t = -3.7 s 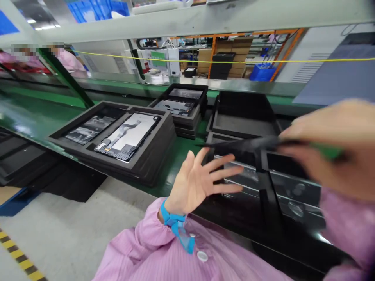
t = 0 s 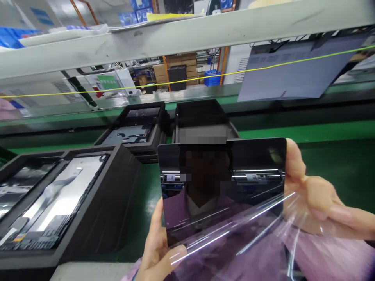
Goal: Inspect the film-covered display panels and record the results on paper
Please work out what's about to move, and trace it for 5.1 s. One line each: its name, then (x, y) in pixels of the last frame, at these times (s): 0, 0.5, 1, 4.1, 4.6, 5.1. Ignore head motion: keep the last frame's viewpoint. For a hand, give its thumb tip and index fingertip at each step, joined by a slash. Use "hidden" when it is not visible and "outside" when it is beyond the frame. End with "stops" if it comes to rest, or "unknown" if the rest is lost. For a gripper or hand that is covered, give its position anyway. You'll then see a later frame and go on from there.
film-covered display panel: (224, 205) (232, 236) (248, 243) (67, 258) outside outside
film-covered display panel: (176, 263) (176, 263) (176, 263) (176, 263) (176, 263) (168, 237)
left hand: (181, 239)/(154, 196) (190, 217)/(185, 179) (174, 203)/(174, 180) (77, 223)/(73, 180) outside (30, 194)/(30, 180)
right hand: (332, 202)/(313, 216) (261, 212)/(240, 202) (244, 184)/(259, 197) (222, 188)/(213, 176) (200, 220)/(189, 219) (194, 246)/(194, 248)

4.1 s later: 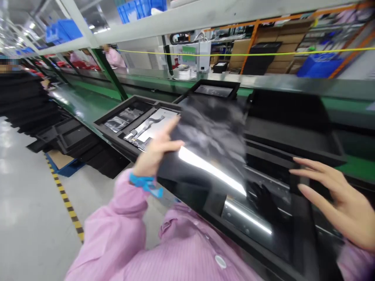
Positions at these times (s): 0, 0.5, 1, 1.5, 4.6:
film-covered display panel: (205, 152) (127, 103) (128, 112) hidden (149, 118)
film-covered display panel: (258, 211) (258, 211) (255, 186) (265, 198) (338, 168)
left hand: (186, 143)/(184, 117) (126, 112)/(134, 97) (138, 121)/(139, 112) unknown
right hand: (298, 191)/(291, 175) (249, 203)/(237, 195) (238, 215)/(238, 216) (247, 181)/(242, 176) unknown

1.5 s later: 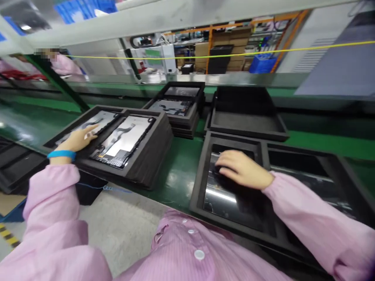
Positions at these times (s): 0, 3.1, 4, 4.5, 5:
film-covered display panel: (233, 183) (259, 150) (300, 193) (290, 195) (284, 187)

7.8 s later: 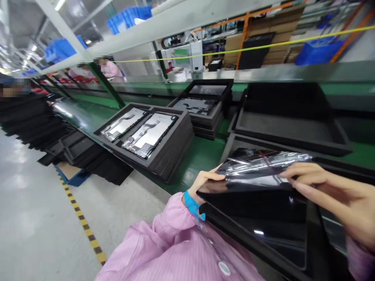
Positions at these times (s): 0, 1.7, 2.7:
film-covered display panel: (337, 238) outside (316, 224)
left hand: (225, 177)/(231, 166) (254, 183)/(238, 151) (241, 162)/(266, 158)

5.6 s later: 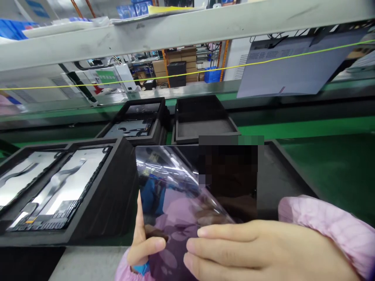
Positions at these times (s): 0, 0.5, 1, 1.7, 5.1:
film-covered display panel: (196, 207) (199, 221) (208, 200) (209, 173) (108, 169)
black two-slot foam tray: (267, 183) (267, 183) (267, 183) (267, 183) (78, 164)
right hand: outside/(203, 275) (228, 197)/(231, 195) (216, 143)/(228, 154) (214, 137)/(219, 141) (137, 158)/(145, 154)

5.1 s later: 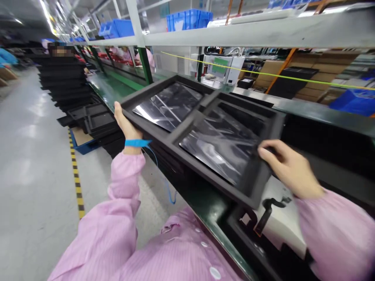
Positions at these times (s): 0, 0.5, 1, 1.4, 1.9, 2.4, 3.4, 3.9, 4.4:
film-covered display panel: (169, 105) (154, 104) stops
film-covered display panel: (226, 142) (181, 125) stops
black two-slot foam tray: (193, 123) (167, 114) stops
film-covered display panel: (278, 219) (278, 219) (278, 219) (278, 219) (278, 219) (278, 219) (278, 219) (278, 219) (278, 229)
right hand: (261, 151)/(261, 151) (199, 128)/(199, 129) (186, 194)/(190, 171) (194, 199)/(185, 178) (193, 187)/(186, 180) (190, 185)/(186, 182) (185, 175)/(186, 177) (182, 173)/(180, 175) (261, 204)/(252, 193)

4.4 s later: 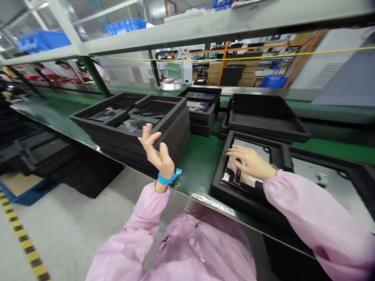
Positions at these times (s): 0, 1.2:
film-covered display panel: (246, 165) (266, 138)
left hand: (162, 143)/(160, 134) (222, 133)/(240, 145)
right hand: (233, 160)/(225, 155) (323, 132)/(317, 127)

